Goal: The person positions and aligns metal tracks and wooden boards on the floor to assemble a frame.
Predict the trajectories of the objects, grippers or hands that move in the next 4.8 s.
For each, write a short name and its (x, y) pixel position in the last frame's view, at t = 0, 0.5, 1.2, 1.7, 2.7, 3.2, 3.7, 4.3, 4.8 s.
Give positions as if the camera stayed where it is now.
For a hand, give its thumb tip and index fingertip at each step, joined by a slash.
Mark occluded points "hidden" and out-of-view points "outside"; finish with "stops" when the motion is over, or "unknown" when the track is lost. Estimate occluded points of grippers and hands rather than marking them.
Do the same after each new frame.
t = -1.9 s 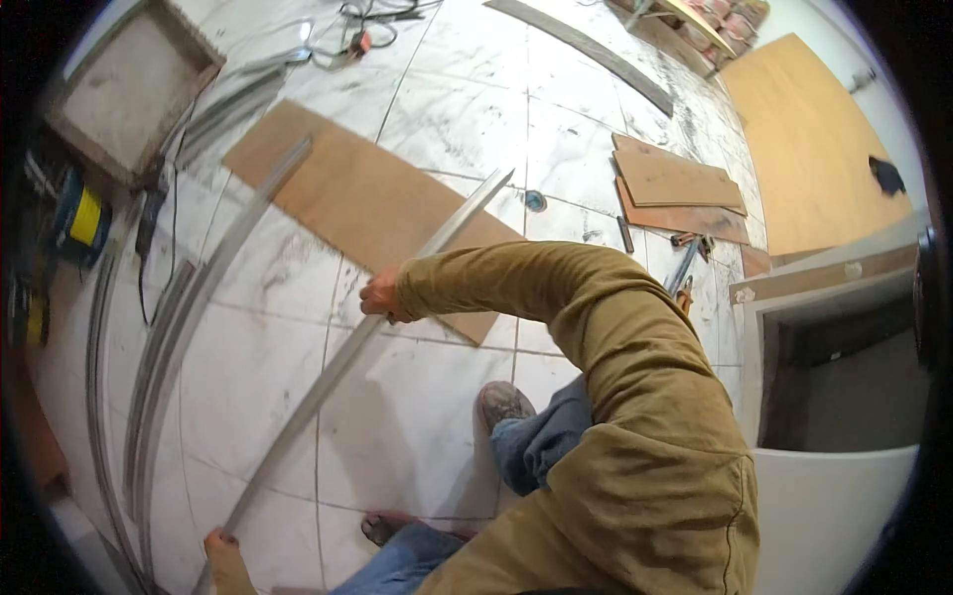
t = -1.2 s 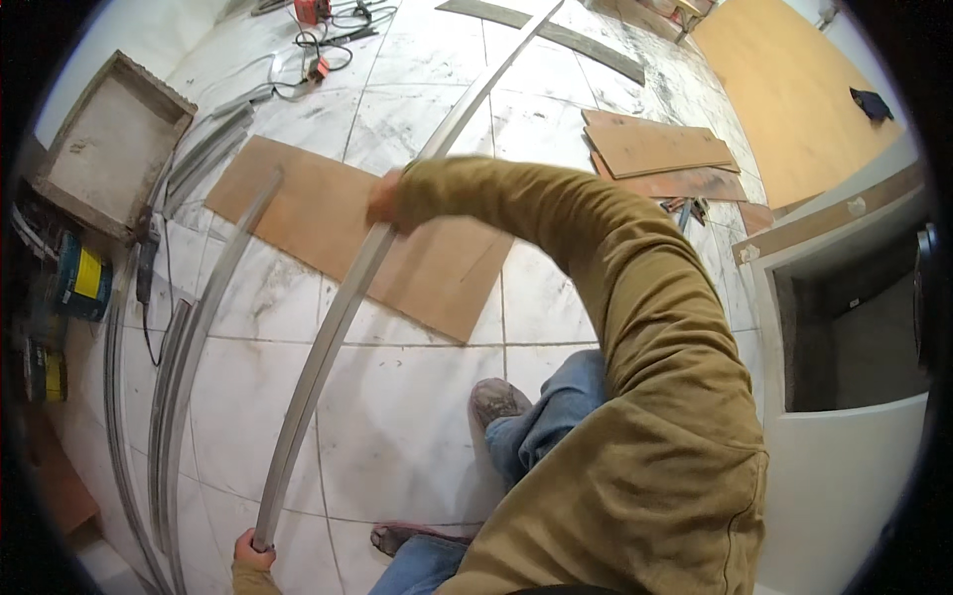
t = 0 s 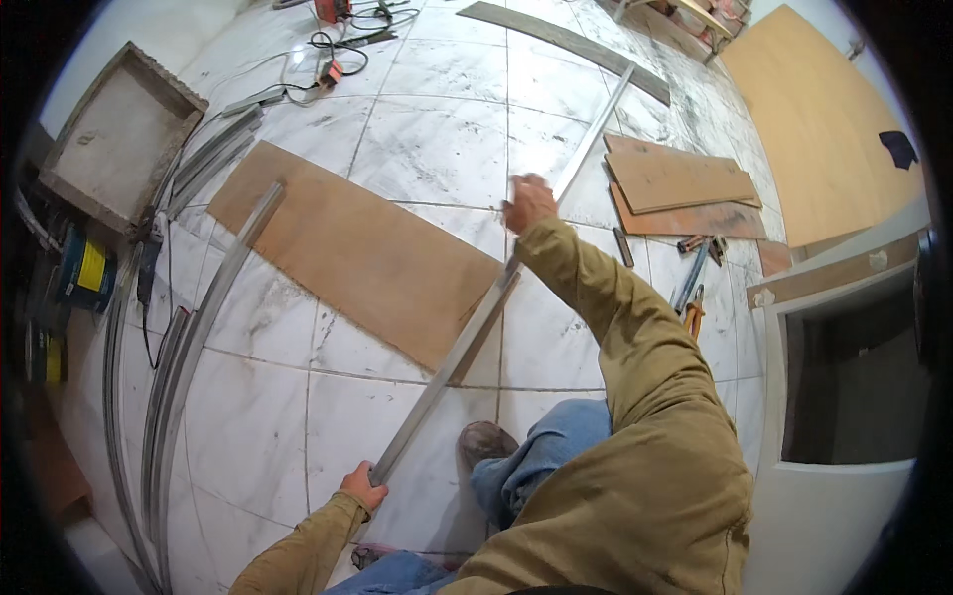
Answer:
long shiny metal track: (514, 265) (505, 257) (437, 252) (449, 241) (457, 232) (477, 220) (513, 217) (554, 236) (521, 234)
left hand: (384, 488)/(369, 467) (334, 532)/(324, 512) (330, 564)/(321, 556) (323, 571)/(313, 566) (331, 542)/(321, 536) (345, 513)/(333, 508) (357, 477)/(342, 470) (416, 462)/(391, 453) (383, 527)/(369, 521)
right hand: (506, 204)/(517, 184) (509, 223)/(508, 227) (431, 238)/(436, 250) (423, 256)/(430, 268) (449, 215)/(456, 223) (476, 184)/(480, 194) (520, 174)/(522, 180) (545, 201)/(550, 209) (491, 255)/(498, 260)

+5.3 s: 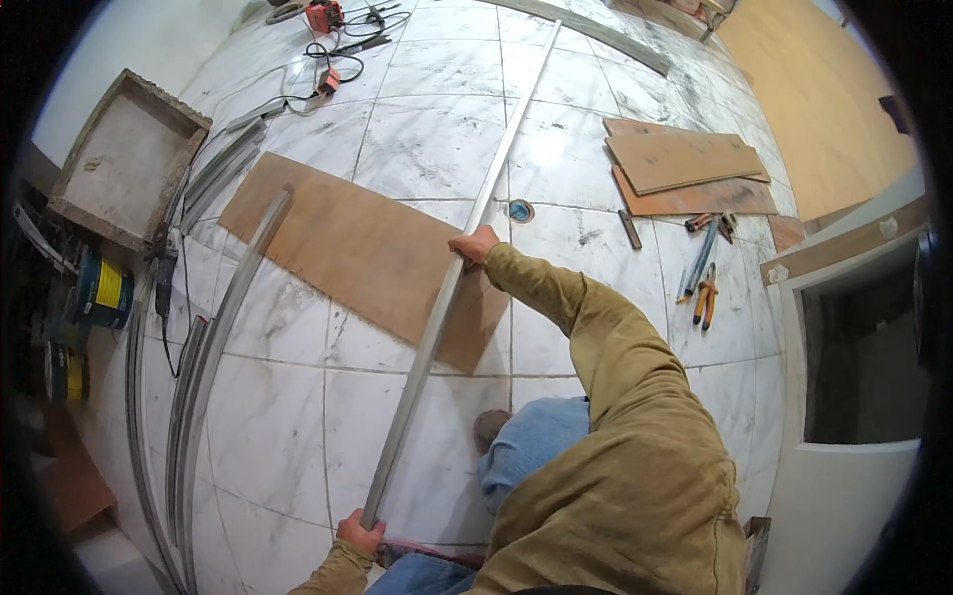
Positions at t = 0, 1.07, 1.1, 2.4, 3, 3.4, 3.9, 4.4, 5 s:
long shiny metal track: (479, 213) (536, 187) (539, 184) (609, 265) (553, 246) (550, 244) (556, 243) (554, 236) (549, 229)
grey metal track: (216, 339) (216, 339) (216, 339) (216, 378) (208, 439) (207, 459) (209, 427) stops
long brown plywood board: (365, 256) (365, 256) (365, 256) (365, 256) (365, 256) (365, 256) (368, 267) (375, 311) (373, 305)
left hand: (382, 523)/(370, 518) (404, 442)/(387, 437) (412, 439)/(394, 433) (220, 344)/(206, 333) (220, 411)/(211, 401) (207, 439)/(197, 428) (402, 313)/(392, 278) (399, 386)/(389, 348) (461, 418)/(455, 385)
right hand: (453, 244)/(465, 250) (526, 172)/(531, 181) (531, 171)/(537, 180) (559, 314)/(560, 315) (526, 304)/(527, 309) (522, 298)/(525, 304) (519, 298)/(520, 301) (503, 301)/(512, 311) (491, 301)/(499, 314)

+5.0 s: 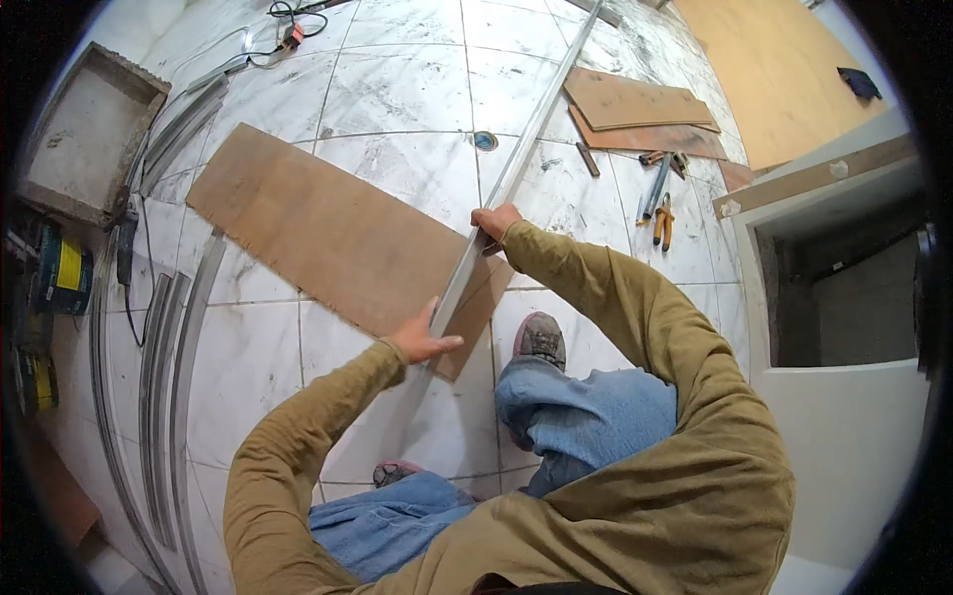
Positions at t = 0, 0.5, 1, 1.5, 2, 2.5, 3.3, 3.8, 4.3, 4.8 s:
long shiny metal track: (524, 149) (536, 140) (539, 141) (506, 108) (503, 88) (480, 70) (467, 53) (512, 70) (551, 98) (552, 111)
left hand: (447, 334)/(437, 305) (480, 305)/(477, 279) (476, 357)/(473, 321) (466, 333)/(458, 302) (457, 305)/(451, 274) (446, 252)/(439, 230) (426, 222)/(422, 201) (443, 256)/(441, 224) (484, 259)/(481, 228) (452, 293)/(457, 259)
right hand: (470, 218)/(477, 232) (501, 175)/(507, 186) (499, 195)/(503, 207) (474, 170)/(481, 180) (471, 145)/(478, 152) (452, 111)/(455, 120) (442, 79)/(446, 90) (477, 105)/(485, 109) (519, 118)/(529, 123) (502, 136)/(517, 143)

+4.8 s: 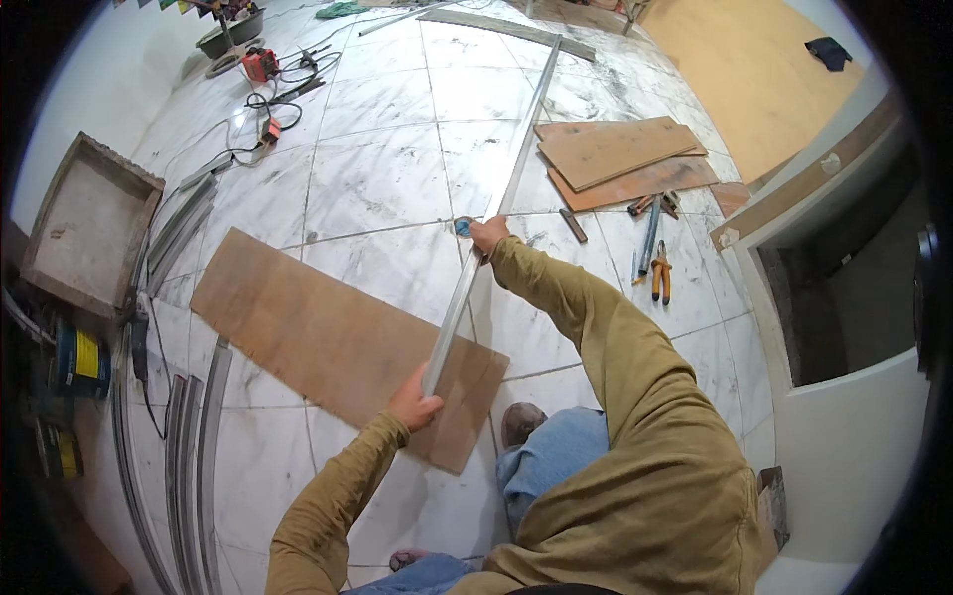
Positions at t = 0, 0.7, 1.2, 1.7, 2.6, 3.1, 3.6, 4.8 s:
long shiny metal track: (511, 190) (499, 220) (485, 236) (497, 236) (488, 218) (486, 232) (502, 243) (488, 231)
grey metal track: (207, 469) (207, 469) (207, 469) (207, 469) (207, 469) (207, 469) (207, 469) (195, 543)
short tan wooden board: (616, 153) (616, 153) (616, 153) (616, 153) (625, 152) (641, 161) stops
left hand: (437, 397)/(439, 363) (438, 412)/(437, 375) (451, 417)/(448, 381) (430, 427)/(428, 389) (416, 431)/(412, 397) (420, 438)/(409, 405) (401, 393)/(384, 379) (215, 441)/(201, 427)
right hand: (469, 224)/(486, 225) (475, 240)/(490, 241) (494, 246)/(507, 254) (556, 207)/(563, 192) (576, 166)/(574, 157) (565, 184)/(568, 182) (510, 224)/(499, 212) (472, 311)/(447, 306)

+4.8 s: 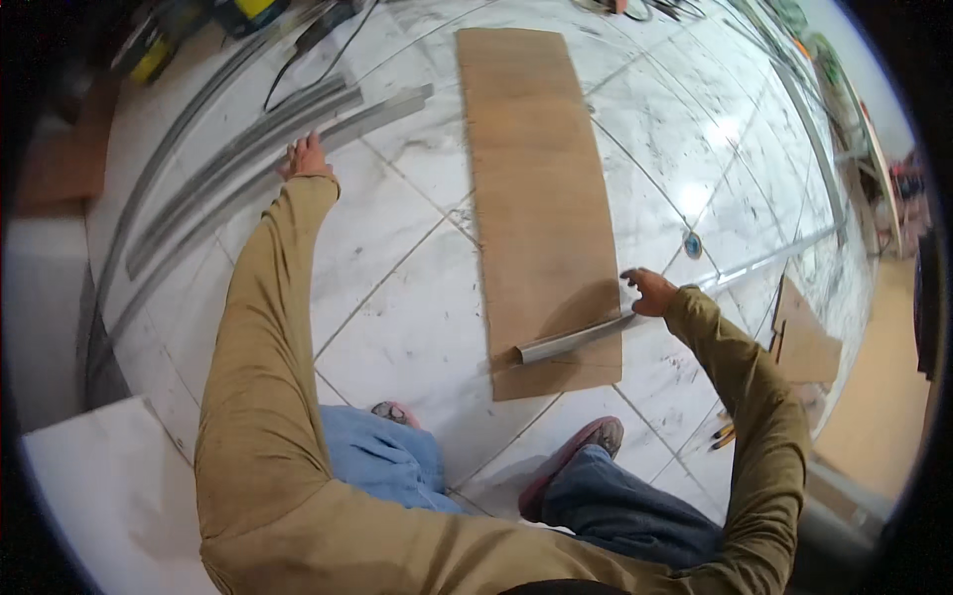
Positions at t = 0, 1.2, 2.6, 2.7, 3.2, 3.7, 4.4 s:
long shiny metal track: (715, 280) (702, 296) (703, 292) (696, 291) (715, 309) (717, 295) (703, 297)
grey metal track: (209, 220) (257, 252) stops
long brown plywood board: (539, 201) (522, 243) (473, 221) (462, 242) (504, 246) (491, 231) (498, 236)
left hand: (328, 155)/(328, 132) (560, 258)/(600, 223) (459, 237)/(457, 180) (471, 245)/(473, 187) (494, 273)/(496, 214) (482, 269)/(486, 212) (463, 259)/(466, 210)
right hand: (640, 308)/(629, 282) (631, 318)/(627, 314) (616, 304)/(621, 304) (622, 319)/(624, 315) (624, 319)/(627, 318) (618, 316)/(623, 316) (624, 320)/(626, 304)

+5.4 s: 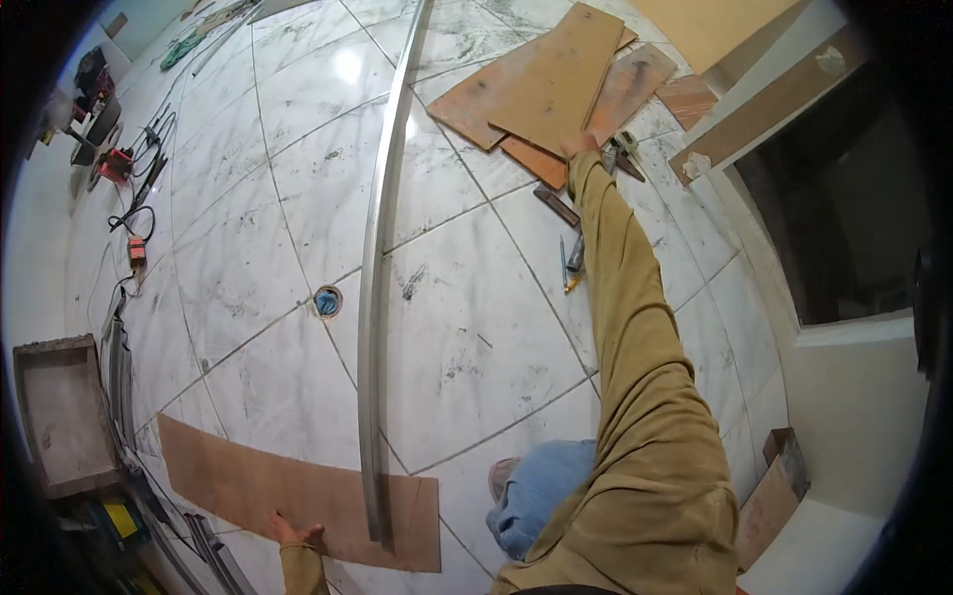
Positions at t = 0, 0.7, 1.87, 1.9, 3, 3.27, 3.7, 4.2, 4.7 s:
long shiny metal track: (378, 208) (378, 208) (378, 208) (378, 208) (378, 208) (378, 208) (378, 208) (385, 195) (386, 179)
short tan wooden board: (560, 82) (547, 73) (648, 81) (630, 88) (551, 104) stops
grey-stained wooden board: (479, 98) (479, 98) (479, 98) (479, 98) (531, 68) (489, 76) (491, 77) (528, 55) (530, 49)
left hand: (316, 521)/(274, 508) (318, 525)/(275, 504) (323, 500)/(283, 478) (321, 503)/(285, 485) (324, 526)/(273, 502) (328, 538)/(278, 516) (363, 362)/(327, 340) (393, 328)/(372, 304) (395, 327)/(376, 302)
right hand: (555, 130)/(566, 135) (532, 125)/(535, 128) (630, 116)/(631, 113) (619, 127)/(623, 120) (492, 123)/(497, 119) (482, 105)/(488, 109) (483, 107)/(487, 113) (496, 95)/(502, 104) (509, 85)/(510, 96)

